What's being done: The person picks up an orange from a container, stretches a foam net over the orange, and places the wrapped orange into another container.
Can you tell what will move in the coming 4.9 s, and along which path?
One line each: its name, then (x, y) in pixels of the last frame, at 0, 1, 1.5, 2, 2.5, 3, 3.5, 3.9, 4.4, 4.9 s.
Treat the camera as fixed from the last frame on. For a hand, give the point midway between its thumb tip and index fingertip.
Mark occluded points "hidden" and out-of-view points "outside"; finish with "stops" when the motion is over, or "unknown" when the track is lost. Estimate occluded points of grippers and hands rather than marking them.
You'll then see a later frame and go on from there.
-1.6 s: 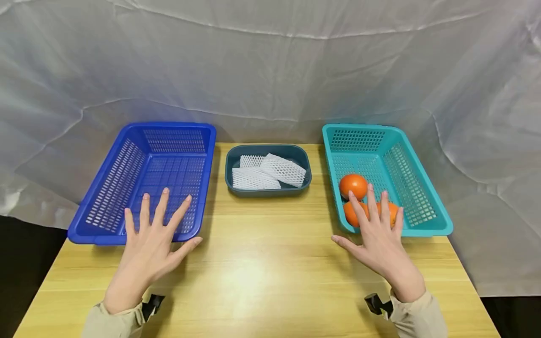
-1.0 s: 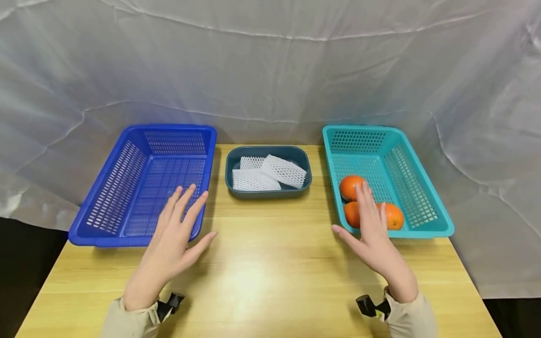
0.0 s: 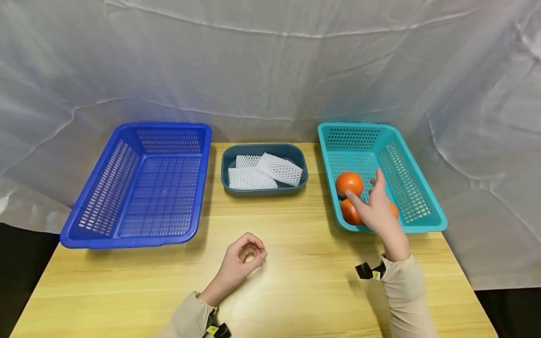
orange: (349, 185) (348, 186) (349, 186) (356, 178) (354, 174) (337, 187) (303, 211) (284, 220) (269, 224) (270, 235)
left hand: (266, 252) (272, 255) (270, 232) (266, 215) (265, 208) (268, 209) (281, 217) (283, 218) (270, 227) (270, 242)
right hand: (365, 178) (343, 176) (341, 181) (351, 170) (350, 164) (337, 179) (303, 211) (285, 221) (282, 226) (273, 229)

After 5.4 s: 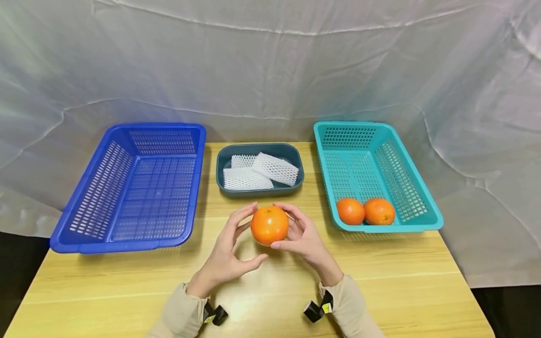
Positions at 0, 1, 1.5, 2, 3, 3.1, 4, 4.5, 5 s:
orange: (270, 225) (264, 235) stops
left hand: (263, 233) (265, 237) (264, 240) (261, 227) (268, 164) (270, 163) (269, 176) (269, 158) (266, 156)
right hand: (274, 224) (265, 235) (264, 238) (277, 233) (279, 162) (279, 162) (276, 176) (280, 161) (281, 162)

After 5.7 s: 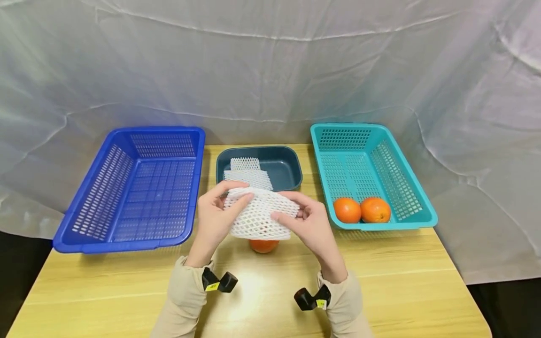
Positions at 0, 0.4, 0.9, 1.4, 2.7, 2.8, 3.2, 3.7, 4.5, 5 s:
white foam net: (260, 213) (257, 230) (259, 238) (248, 261) (265, 266) (264, 264) (259, 264) (249, 260) (258, 239) (264, 232)
left hand: (251, 192) (244, 213) (241, 227) (256, 231) (249, 236) (246, 236) (238, 233) (241, 235) (244, 218) (246, 213)
right hand: (275, 206) (276, 220) (284, 222) (271, 234) (263, 237) (261, 240) (258, 256) (263, 241) (278, 219) (281, 216)

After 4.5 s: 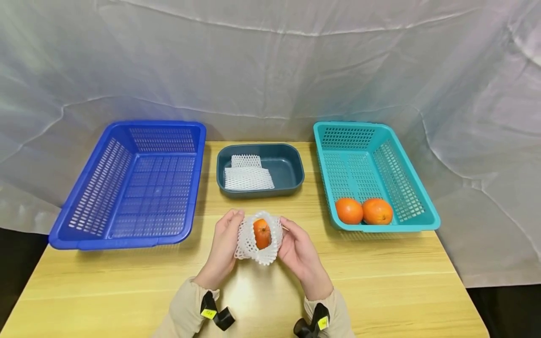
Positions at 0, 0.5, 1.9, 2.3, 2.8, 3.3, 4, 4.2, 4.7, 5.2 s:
white foam net: (259, 238) (264, 231) (266, 234) (267, 235) (266, 234) (264, 234) (265, 236) (267, 238) (267, 238) (264, 229)
left hand: (245, 217) (246, 211) (251, 217) (251, 219) (245, 219) (249, 215) (247, 221) (247, 221) (247, 220) (258, 221)
right hand: (279, 218) (281, 215) (280, 223) (280, 224) (281, 226) (281, 223) (286, 226) (288, 227) (285, 224) (284, 221)

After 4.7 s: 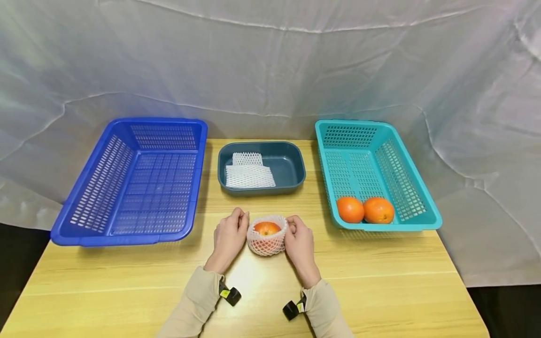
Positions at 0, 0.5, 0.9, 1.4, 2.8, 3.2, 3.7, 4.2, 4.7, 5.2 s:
orange: (266, 236) (264, 233) (264, 232) (267, 232) (261, 227) (262, 227) (263, 225) (263, 229) (269, 228) (271, 231)
white foam net: (267, 236) (264, 227) (264, 227) (267, 230) (260, 225) (259, 224) (258, 222) (263, 228) (269, 227) (270, 230)
left hand: (248, 218) (258, 219) (270, 230) (270, 234) (267, 225) (267, 224) (264, 220) (268, 223) (259, 214) (250, 219)
right hand: (285, 223) (285, 219) (269, 224) (272, 231) (280, 228) (281, 228) (276, 231) (276, 226) (279, 225) (284, 223)

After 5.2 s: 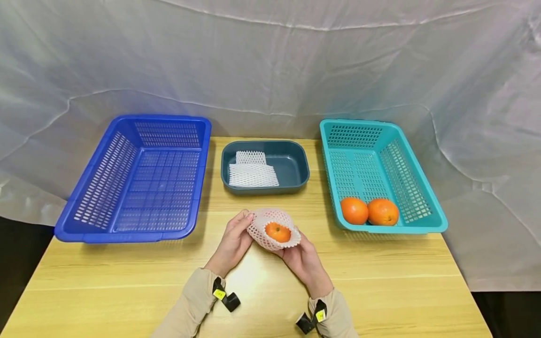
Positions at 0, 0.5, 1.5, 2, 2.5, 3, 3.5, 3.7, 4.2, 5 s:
white foam net: (273, 230) (276, 231) (272, 234) (266, 220) (265, 224) (269, 235) (272, 239) (271, 237) (276, 224) (279, 228)
left hand: (253, 219) (259, 221) (258, 218) (256, 208) (255, 208) (260, 217) (262, 219) (260, 218) (260, 214) (258, 223)
right hand: (287, 223) (288, 222) (289, 224) (282, 229) (275, 234) (285, 225) (282, 227) (282, 226) (287, 224) (286, 229)

